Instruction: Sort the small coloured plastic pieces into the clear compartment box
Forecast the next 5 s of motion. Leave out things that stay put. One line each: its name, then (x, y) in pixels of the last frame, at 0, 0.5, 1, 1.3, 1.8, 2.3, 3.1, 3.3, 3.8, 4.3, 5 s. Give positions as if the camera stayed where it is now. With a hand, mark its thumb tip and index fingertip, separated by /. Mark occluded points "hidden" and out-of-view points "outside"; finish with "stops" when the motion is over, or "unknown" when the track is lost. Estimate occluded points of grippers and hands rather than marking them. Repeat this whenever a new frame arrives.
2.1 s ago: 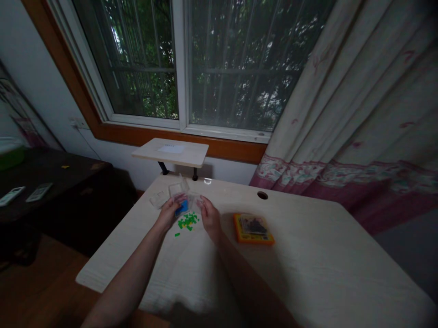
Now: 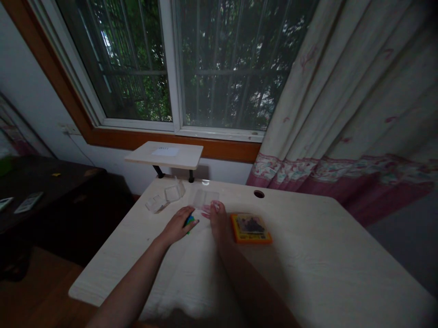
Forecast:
clear hinged plastic box: (206, 200) (199, 199) (191, 197) stops
clear hinged plastic box: (250, 225) (250, 225) (250, 225) (250, 225) (250, 227) (201, 219) (192, 216) (194, 217) (188, 208) (192, 213) (196, 220)
bunch of brown plastic pieces: (253, 225) (253, 225) (253, 225) (253, 225) (253, 226) (206, 217) (197, 219) (198, 220) (183, 213) (185, 220) (190, 223)
left hand: (196, 224)/(195, 211) (200, 227)/(204, 221) (200, 227)/(203, 222) (200, 227)/(203, 224) (202, 227)/(205, 226) (188, 216)/(192, 204) (193, 216)/(192, 207) (188, 213)/(191, 204) (180, 207)/(184, 198) (185, 217)/(188, 204) (189, 222)/(195, 217)

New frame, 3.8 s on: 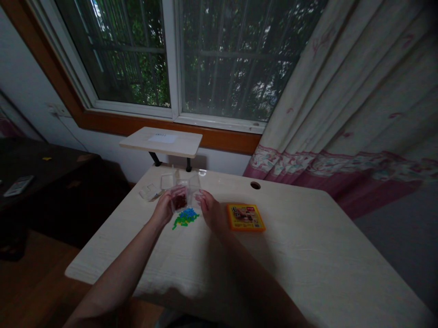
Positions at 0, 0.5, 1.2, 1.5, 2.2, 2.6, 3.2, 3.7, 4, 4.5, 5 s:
clear hinged plastic box: (185, 196) (190, 201) (194, 208) (194, 210) (189, 200) (186, 182) (184, 185) stops
orange hinged plastic case: (246, 218) (246, 218) (246, 218) (246, 218) (246, 218) (246, 218) (246, 218) (246, 218) (243, 219) (241, 220) (201, 203)
bunch of brown plastic pieces: (180, 200) (182, 208) (187, 211) stops
left hand: (177, 195)/(181, 186) (182, 205)/(185, 193) (186, 210)/(192, 205) (184, 208)/(191, 206) (180, 195)/(178, 187) (157, 188)/(161, 182) (162, 188)/(165, 184) (167, 189)/(167, 185) unknown
right hand: (202, 199)/(198, 192) (202, 209)/(200, 205) (207, 214)/(200, 209) (207, 213)/(202, 209) (203, 203)/(202, 205) (198, 182)/(202, 186) (191, 189)/(192, 189) (214, 218)/(209, 214) (244, 235)/(241, 205) (245, 231)/(239, 207) (203, 217)/(210, 189)

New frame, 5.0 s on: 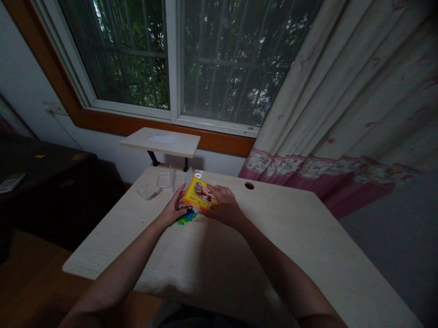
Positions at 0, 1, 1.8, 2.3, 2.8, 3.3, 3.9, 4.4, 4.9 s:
orange hinged plastic case: (201, 196) (190, 196) (192, 193) (192, 195) (196, 205) (201, 196) (216, 183) (257, 212) (255, 206)
bunch of cream plastic pieces: hidden (189, 195) (184, 200) (185, 201) (187, 204) stops
left hand: (185, 209)/(185, 185) (182, 195)/(187, 192) (175, 191)/(176, 188) (176, 196)/(178, 193) (184, 204)/(184, 200) (182, 203)/(184, 194) (190, 205)/(190, 193) (195, 221)/(198, 206) (196, 217)/(199, 205)
right hand: (201, 213)/(207, 187) (199, 190)/(196, 195) (207, 201)/(207, 207) (210, 205)/(206, 206) (213, 211)/(208, 204) (217, 203)/(213, 200) (236, 189)/(233, 192) (272, 193)/(268, 195) (266, 192)/(266, 195)

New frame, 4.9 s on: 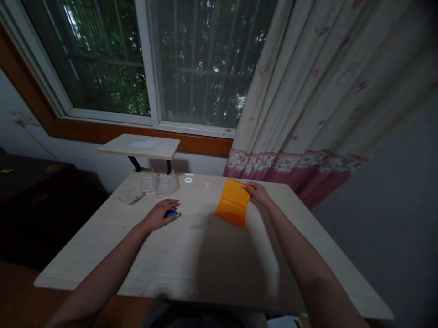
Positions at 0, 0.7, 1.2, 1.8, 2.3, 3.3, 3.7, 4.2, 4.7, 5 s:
orange hinged plastic case: (234, 201) (189, 183) (189, 187) stops
left hand: (178, 216)/(181, 205) (159, 197)/(163, 201) (160, 198)/(163, 201) (226, 242)/(224, 217) (225, 243)/(224, 221) (221, 249)/(222, 226) (222, 249)/(222, 226) (219, 250)/(221, 226) (188, 210)/(190, 210) (189, 210)/(192, 211)
right hand: (242, 186)/(244, 190) (202, 173)/(201, 172) (226, 196)/(225, 191) (247, 246)/(247, 221) (244, 251)/(241, 228) (245, 245)/(242, 229) (246, 245)/(242, 229) (246, 240)/(242, 229) (190, 201)/(185, 193) (189, 201)/(185, 194)

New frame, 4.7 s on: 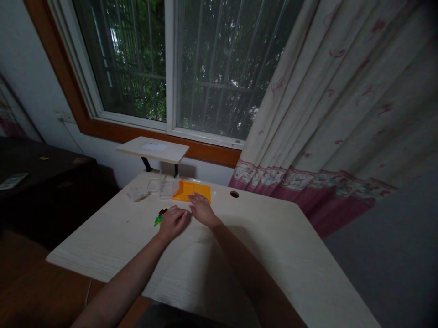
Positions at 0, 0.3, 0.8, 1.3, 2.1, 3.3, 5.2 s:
clear hinged plastic box: (169, 190) (169, 190) (169, 190) (169, 190) (174, 189) (219, 200) (228, 213)
clear hinged plastic box: (168, 187) (168, 187) (168, 187) (168, 187) (171, 186) (215, 197) (204, 202)
orange hinged plastic case: (192, 191) (193, 192) (220, 201) (242, 211) stops
left hand: (188, 214)/(189, 215) (188, 214)/(191, 215) (192, 218)/(195, 219) (193, 218)/(195, 219) (165, 196)/(169, 190) (223, 212)/(220, 210) (201, 209)/(206, 208)
right hand: (191, 206)/(188, 197) (190, 205)/(187, 198) (225, 210)/(224, 208) (253, 219)/(256, 211) (255, 220)/(254, 214) stops

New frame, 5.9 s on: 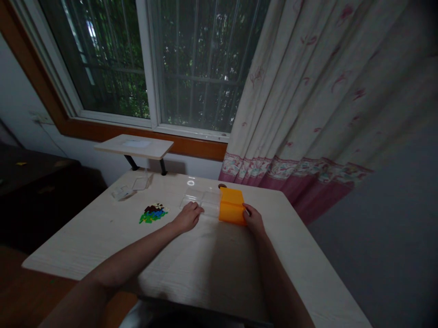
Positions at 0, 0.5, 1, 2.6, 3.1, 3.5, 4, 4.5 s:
clear hinged plastic box: (211, 205) (211, 205) (211, 205) (211, 205) (211, 205) (211, 205) (211, 205) (227, 206)
clear hinged plastic box: (192, 200) (206, 207) (206, 207) (206, 207) (206, 207) (206, 207) (206, 207) (207, 203)
clear hinged plastic box: (142, 182) (144, 180) (149, 181) (187, 204) stops
clear hinged plastic box with label: (123, 193) (123, 193) (123, 193) (126, 195) (168, 194) (170, 195) stops
orange hinged plastic case: (231, 206) (232, 206) (232, 206) (245, 210) stops
left hand: (199, 215)/(204, 213) (153, 185)/(153, 181) (150, 188)/(147, 189) (129, 197)/(130, 192) (165, 202)/(170, 200) unknown
right hand: (245, 211)/(243, 204) (245, 211)/(243, 204) (246, 211)/(243, 204) (259, 214)/(258, 207) stops

